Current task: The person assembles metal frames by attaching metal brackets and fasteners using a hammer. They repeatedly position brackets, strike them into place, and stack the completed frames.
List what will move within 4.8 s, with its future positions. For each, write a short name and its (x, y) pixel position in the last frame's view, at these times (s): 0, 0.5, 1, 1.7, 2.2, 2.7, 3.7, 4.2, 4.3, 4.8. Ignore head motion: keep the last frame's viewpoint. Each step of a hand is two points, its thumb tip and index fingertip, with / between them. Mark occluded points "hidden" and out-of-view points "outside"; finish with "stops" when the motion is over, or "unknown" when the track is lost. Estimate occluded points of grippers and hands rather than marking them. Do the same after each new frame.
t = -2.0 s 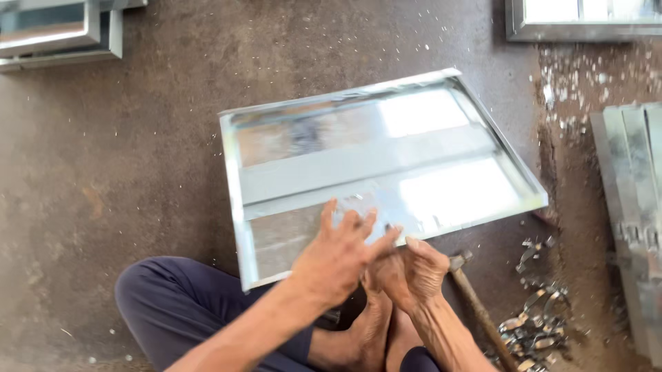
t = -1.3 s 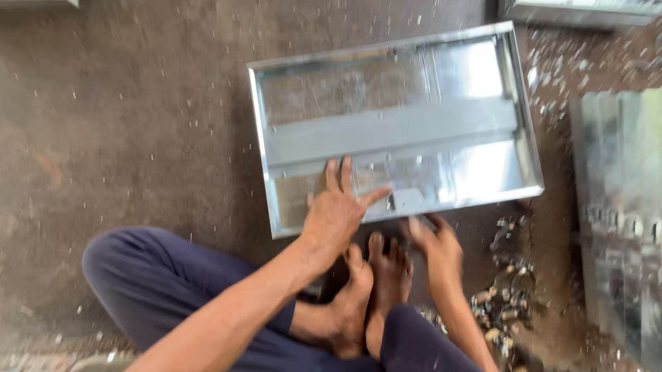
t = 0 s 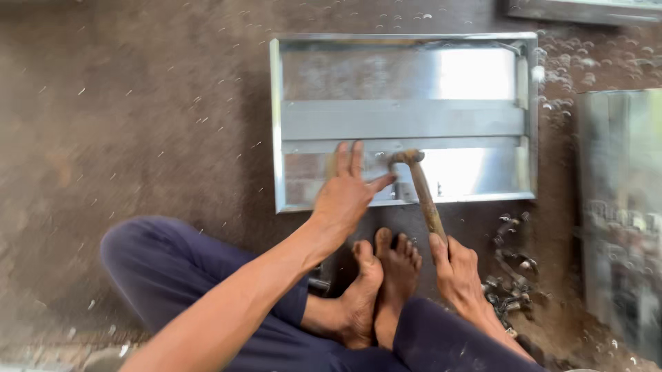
galvanized metal tray frame: (405, 122) (340, 84) (340, 84) (340, 84) (340, 84) (340, 84) (340, 84) (340, 84) (340, 84) (327, 73)
wooden-handled hammer: (426, 202) (466, 283) stops
small metal bracket plate: hidden (325, 243) (325, 243) (364, 215) (379, 216) (377, 215) (384, 239) (371, 167) stops
left hand: (351, 193)/(399, 172) (287, 168)/(320, 132) (310, 236)/(321, 226) (357, 210)/(359, 203) (375, 217)/(376, 201) (377, 226)/(374, 208) (372, 247)/(377, 232) (357, 176)/(375, 161) (350, 190)/(373, 171) (320, 144)/(318, 134)
right hand: (444, 251)/(443, 268) (513, 266)/(512, 263) (516, 207)/(520, 199) (399, 230)/(399, 224) (391, 224)/(390, 219) (391, 224)/(393, 215) (389, 242)/(404, 217) (469, 207)/(472, 202) (476, 194)/(477, 190) (459, 139)/(468, 128)

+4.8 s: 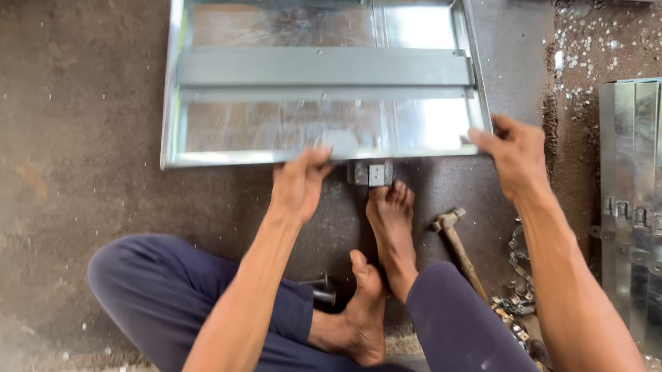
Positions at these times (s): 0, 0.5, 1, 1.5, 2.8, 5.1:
galvanized metal tray frame: (326, 70) (331, 96) (327, 100) (326, 101) (325, 94) hidden
wooden-handled hammer: (463, 260) (463, 260) (463, 260) (475, 252) (416, 220) (444, 247)
left hand: (319, 150)/(317, 138) (332, 184)/(328, 169) (327, 187)/(314, 158) (330, 182)/(329, 161) (330, 176)/(326, 158) (284, 187)/(276, 178)
right hand: (472, 139)/(480, 125) (466, 167)/(475, 146) (476, 199)/(481, 183) (471, 285)/(472, 272) (442, 247)/(442, 253) outside

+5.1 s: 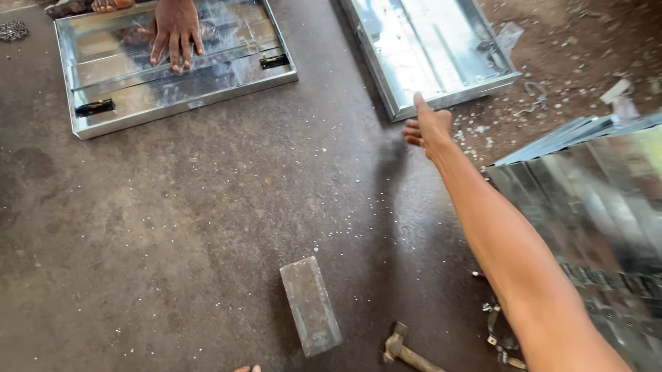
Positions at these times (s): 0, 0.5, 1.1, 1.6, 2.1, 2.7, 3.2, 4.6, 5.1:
galvanized metal tray frame: (429, 41) (438, 83) (314, 246) (287, 285) (275, 289) (275, 289) (275, 289) (272, 310) (218, 218)
curved metal handle: hidden hidden (455, 209) (339, 182) (323, 280) outside outside outside (229, 262)
left hand: (256, 356)/(246, 346) (248, 367)/(240, 359) (385, 304)/(382, 267) (345, 195)/(332, 180) outside/(325, 366) outside outside outside/(268, 369) (210, 269)/(167, 199)
right hand: (419, 98)/(419, 120) (410, 132)/(408, 133) (435, 322)/(411, 288) (411, 290)/(399, 266) (515, 316)/(512, 304) (489, 319)/(496, 314) outside outside/(380, 360) (264, 225)/(266, 220)

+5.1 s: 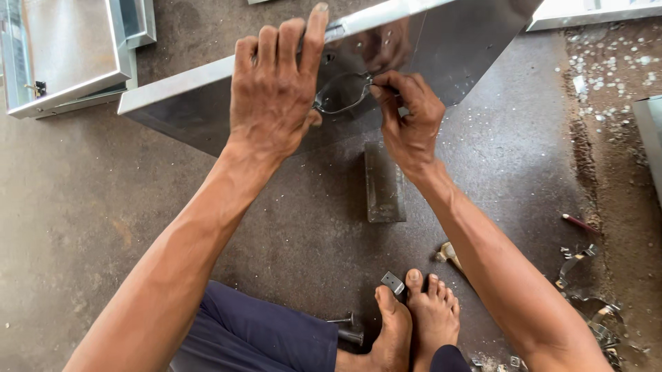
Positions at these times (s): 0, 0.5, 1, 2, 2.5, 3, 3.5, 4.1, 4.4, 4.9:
galvanized metal tray frame: (336, 72) (332, 90) (354, 173) (340, 146) (341, 146) (340, 147) (347, 161) (342, 108) (336, 98) (349, 85)
wooden-handled hammer: (452, 258) (452, 258) (452, 258) (515, 325) (408, 240) (473, 234) (523, 326) (497, 324) stops
curved metal handle: (343, 101) (349, 107) hidden hidden hidden hidden hidden (374, 112) (353, 95) (363, 99)
left hand: (320, 115)/(316, 11) (314, 76)/(328, 33) (343, 257)/(368, 231) (346, 227)/(391, 198) (345, 230)/(392, 203) (340, 235)/(392, 197) (346, 237)/(387, 192) (328, 105)/(346, 44) (305, 91)/(296, 61) (319, 107)/(314, 67)
right hand: (376, 85)/(380, 79) (383, 103)/(405, 91) (426, 215)/(414, 210) (550, 358)/(549, 360) (490, 291)/(484, 288) (470, 262)/(463, 248) (543, 358)/(545, 350) (583, 255)/(586, 253) (477, 207)/(475, 202) (339, 127)/(332, 128)

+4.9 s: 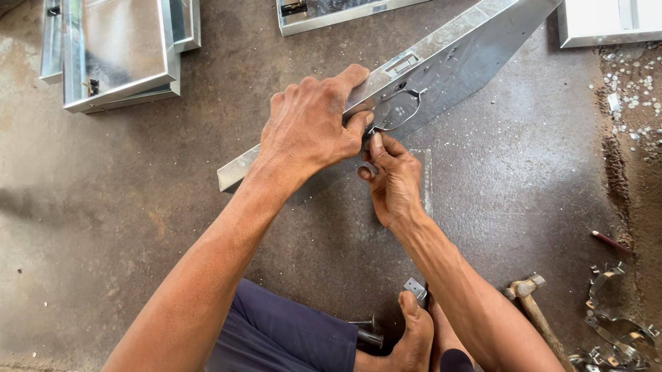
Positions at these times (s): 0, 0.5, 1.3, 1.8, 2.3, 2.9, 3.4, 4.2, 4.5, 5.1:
galvanized metal tray frame: (388, 98) (395, 97) (433, 164) (447, 186) (439, 157) (448, 155) (448, 156) (385, 152) stops
wooden-handled hammer: (540, 322) (540, 322) (540, 322) (540, 322) (551, 343) (475, 233) (638, 299) (500, 326) stops
small metal bracket plate: (415, 289) (415, 289) (415, 289) (415, 289) (415, 289) (415, 289) (415, 289) (415, 289) (408, 290) (403, 271)
left hand: (363, 117)/(361, 82) (369, 118)/(367, 87) (408, 246)/(434, 205) (415, 283)/(440, 234) (411, 232)/(444, 203) (397, 227)/(442, 204) (401, 226)/(445, 205) (341, 220)/(359, 197) (406, 302)/(426, 285) (401, 268)/(402, 254)
right hand: (375, 136)/(368, 136) (376, 137)/(382, 135) (451, 222)/(436, 213) (456, 267)/(441, 245) (561, 366)/(591, 358) (500, 281)/(498, 287) (542, 312)/(533, 311) (596, 302)/(599, 294) (586, 276)/(594, 273) (499, 275)/(502, 272)

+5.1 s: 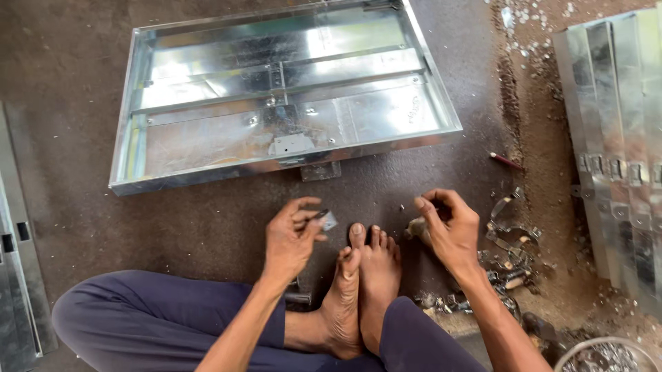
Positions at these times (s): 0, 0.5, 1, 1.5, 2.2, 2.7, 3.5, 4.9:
galvanized metal tray frame: (281, 93) (281, 93) (281, 93) (281, 93) (281, 93) (281, 93) (266, 95) (270, 103)
wooden-handled hammer: (419, 231) (419, 231) (419, 231) (419, 231) (419, 231) (419, 231) (419, 231) (532, 276)
small metal bracket plate: (326, 221) (359, 214) (343, 221) (345, 216) (331, 164) (327, 161) hidden hidden
left hand: (322, 219)/(323, 204) (354, 219)/(355, 206) (343, 228)/(345, 206) (346, 228)/(343, 208) (328, 179)/(332, 167) (303, 175)/(304, 152) (280, 194)/(269, 186) (280, 183)/(277, 168)
right hand: (416, 208)/(419, 204) (371, 223)/(376, 209) (408, 217)/(409, 201) (364, 220)/(363, 211) (419, 223)/(426, 208) (478, 176)/(485, 168) (427, 152)/(436, 124) (418, 250)/(433, 251)

